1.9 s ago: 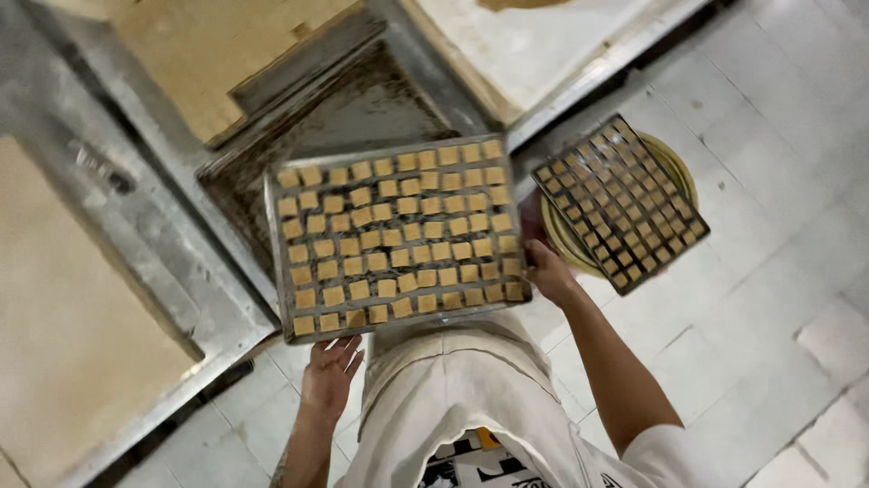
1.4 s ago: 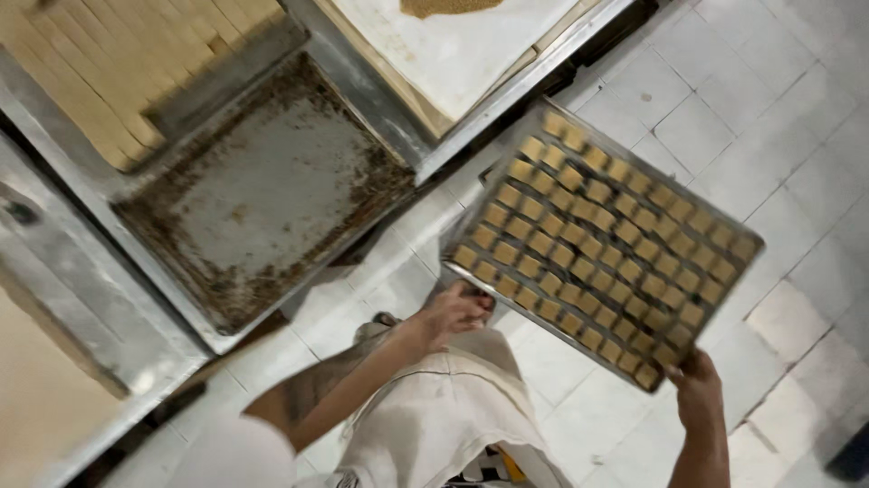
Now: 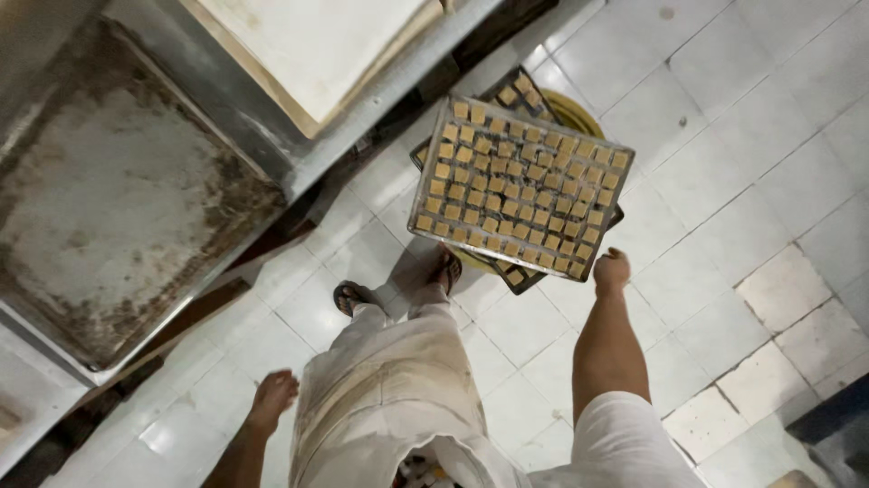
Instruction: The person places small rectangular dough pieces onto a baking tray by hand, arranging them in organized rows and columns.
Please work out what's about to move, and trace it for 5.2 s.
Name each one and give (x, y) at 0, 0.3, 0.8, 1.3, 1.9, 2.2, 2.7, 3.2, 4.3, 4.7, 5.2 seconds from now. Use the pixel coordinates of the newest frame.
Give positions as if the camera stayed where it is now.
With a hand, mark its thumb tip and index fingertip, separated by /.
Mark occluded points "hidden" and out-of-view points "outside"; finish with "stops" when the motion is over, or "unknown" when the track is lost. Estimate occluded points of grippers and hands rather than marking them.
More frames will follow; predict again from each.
metal tray filled with dough squares: (521, 188) (495, 186) (366, 189) stops
dark stained baking tray: (129, 197) (129, 197) (185, 138) (151, 147) (133, 180) (98, 182) outside stops
left hand: (298, 366)/(297, 360) (279, 386)/(274, 373) (124, 337)/(132, 317) (16, 360)/(26, 341) (85, 355)/(93, 341) (88, 346)/(92, 333) (70, 343)/(69, 329) (54, 337)/(60, 324) outside outside outside
right hand: (597, 253)/(606, 240) (519, 233)/(524, 222) (297, 148)/(293, 134) outside outside outside outside outside outside outside outside

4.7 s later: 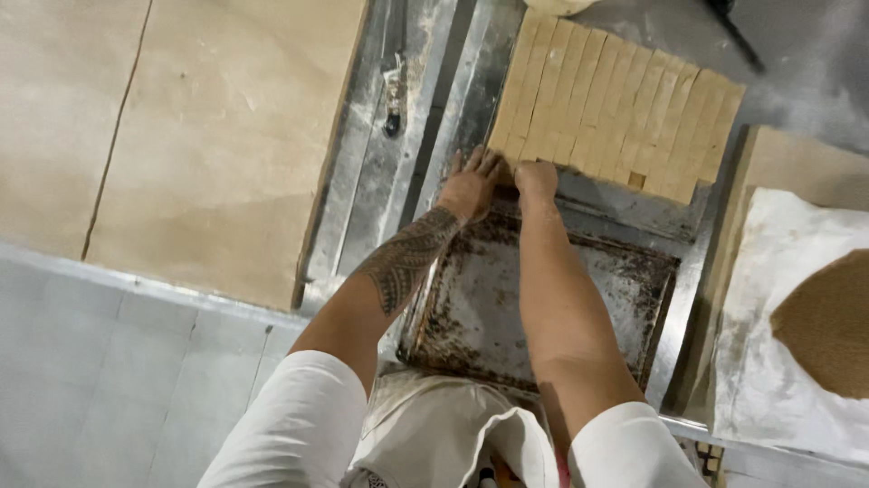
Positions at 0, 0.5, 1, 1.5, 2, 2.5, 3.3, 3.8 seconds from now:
rectangular stack of dough pieces: (515, 174) (518, 179) (548, 200) (540, 272) stops
rectangular stack of dough pieces: (504, 166) (504, 166) (504, 166) (504, 166) (509, 170) (511, 174) (532, 233) (493, 272)
left hand: (482, 197)/(500, 159) (500, 198)/(512, 168) (486, 203)/(516, 170) (452, 227)/(456, 204) (497, 189)/(510, 161) (501, 183)/(507, 165) (485, 182)/(498, 154) (351, 274)/(354, 264)
right hand: (526, 165)/(530, 166) (535, 169)/(545, 166) (571, 207)/(575, 195) (574, 225)/(584, 211) (528, 158)/(536, 158) (530, 158)/(542, 157) (551, 232)/(553, 220) (505, 186)/(517, 180)

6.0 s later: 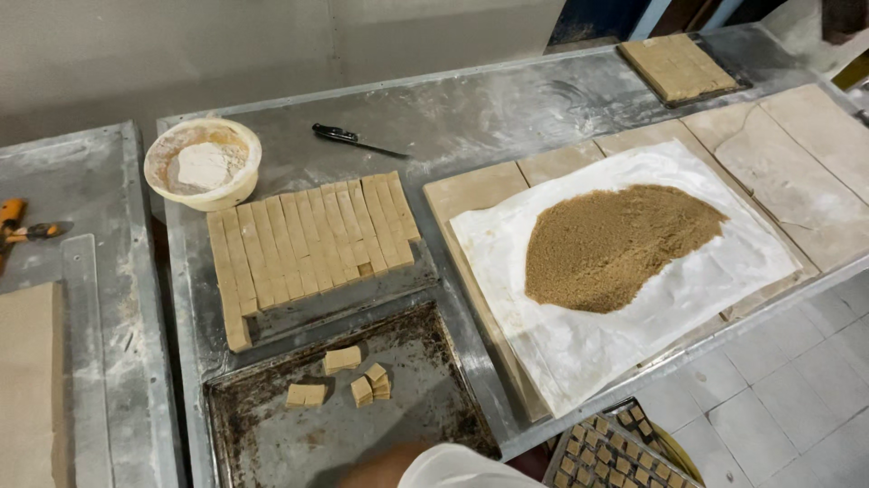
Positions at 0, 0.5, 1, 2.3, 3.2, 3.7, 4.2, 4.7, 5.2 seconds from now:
rectangular stack of dough pieces: (239, 336) (239, 336) (239, 336) (239, 336) (240, 296) (249, 322) (261, 418) (272, 409) (267, 402)

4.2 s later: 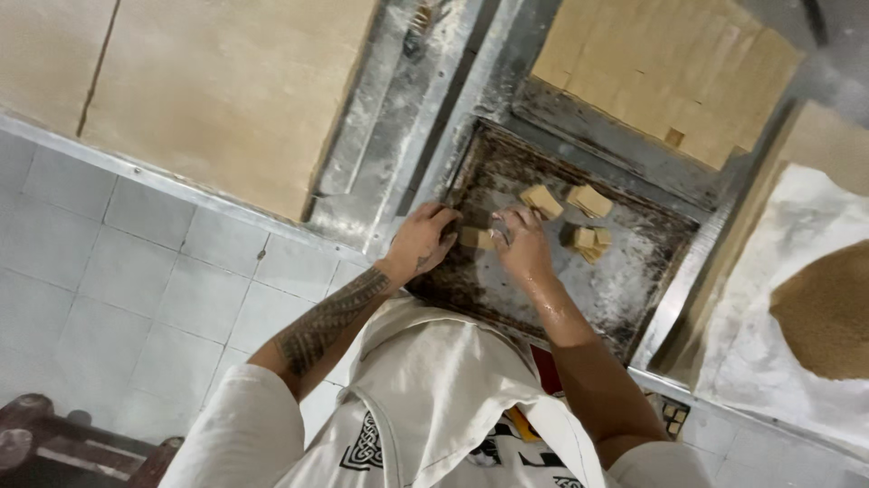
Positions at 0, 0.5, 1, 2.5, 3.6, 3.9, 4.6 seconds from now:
rectangular stack of dough pieces: (478, 239) (482, 226) (490, 221) stops
small dough square: hidden hidden hidden (466, 240) (501, 290) stops
small dough square: hidden hidden hidden (503, 266) (518, 294) stops
left hand: (452, 235)/(459, 216) (458, 222)/(461, 215) (439, 259)/(435, 251) (477, 237)/(458, 234) (468, 209)/(477, 193) (463, 203)/(469, 196) (507, 290)/(519, 273)
right hand: (490, 234)/(495, 215) (487, 227)/(486, 212) (479, 255)/(483, 246) (512, 252)/(513, 248) (496, 220)/(496, 198) (495, 205)/(491, 193) (535, 299)/(543, 284)

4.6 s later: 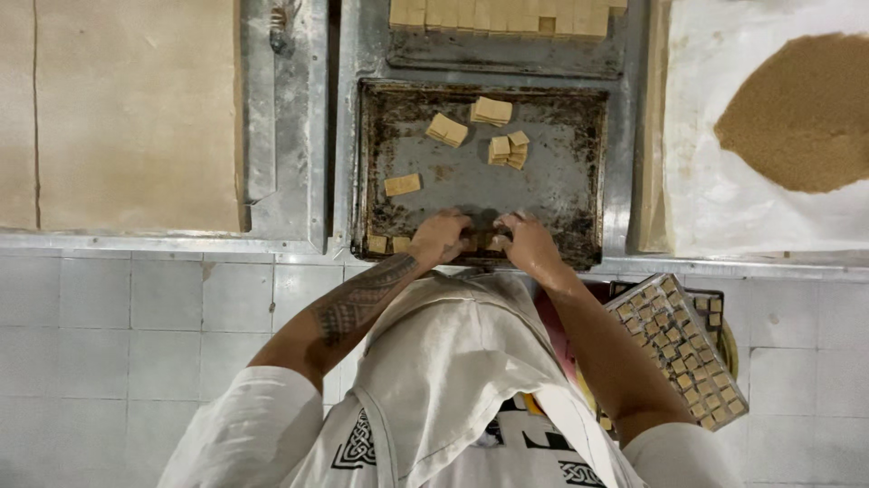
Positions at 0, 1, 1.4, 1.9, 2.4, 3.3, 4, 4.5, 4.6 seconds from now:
small dough square: (497, 241) (480, 232) stops
small dough square: hidden hidden hidden (408, 185) (494, 236) (510, 235) stops
small dough square: hidden hidden hidden (451, 183) (520, 236) (531, 235) stops
left hand: (464, 243)/(470, 222) (395, 194)/(393, 171) (398, 195)/(401, 184) (425, 194)/(415, 201) (487, 251)/(488, 229) (483, 145)/(491, 131) (542, 240)/(543, 230) (517, 233)/(521, 214) (506, 224)/(510, 205)
right hand: (495, 240)/(499, 223) (425, 187)/(418, 171) (431, 188)/(425, 176) (464, 188)/(472, 187) (515, 247)/(516, 226) (519, 144)/(515, 122) (568, 237)/(568, 233) (550, 240)/(556, 210) (541, 242)/(546, 212)

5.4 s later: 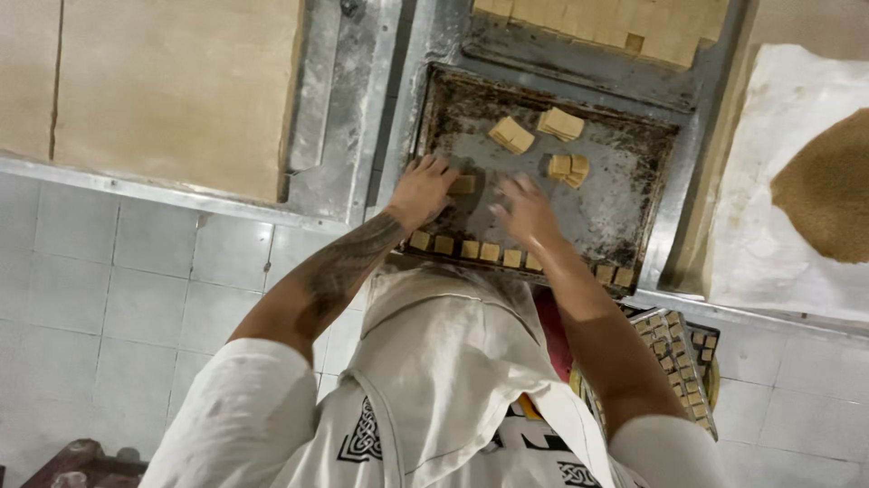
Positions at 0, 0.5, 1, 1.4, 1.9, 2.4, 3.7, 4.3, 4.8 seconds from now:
small dough square: hidden hidden (422, 227) (426, 220) (415, 210) stops
small dough square: hidden hidden (451, 230) (449, 223) (438, 214) stops
small dough square: hidden hidden hidden hidden hidden hidden hidden (507, 205) (522, 186)
left hand: (447, 200)/(451, 175) (442, 185)/(445, 179) (424, 223)/(429, 208) (424, 231)/(428, 200) (439, 186)/(447, 164) (462, 213)/(471, 198) (509, 154)/(509, 152) (504, 197)/(497, 198) (512, 175)/(500, 187)
right hand: (495, 212)/(502, 192) (473, 186)/(474, 179) (460, 222)/(460, 211) (455, 233)/(462, 206) (472, 195)/(475, 174) (496, 225)/(499, 211) (556, 151)/(557, 145) (541, 213)/(543, 207) (548, 211)/(549, 204)

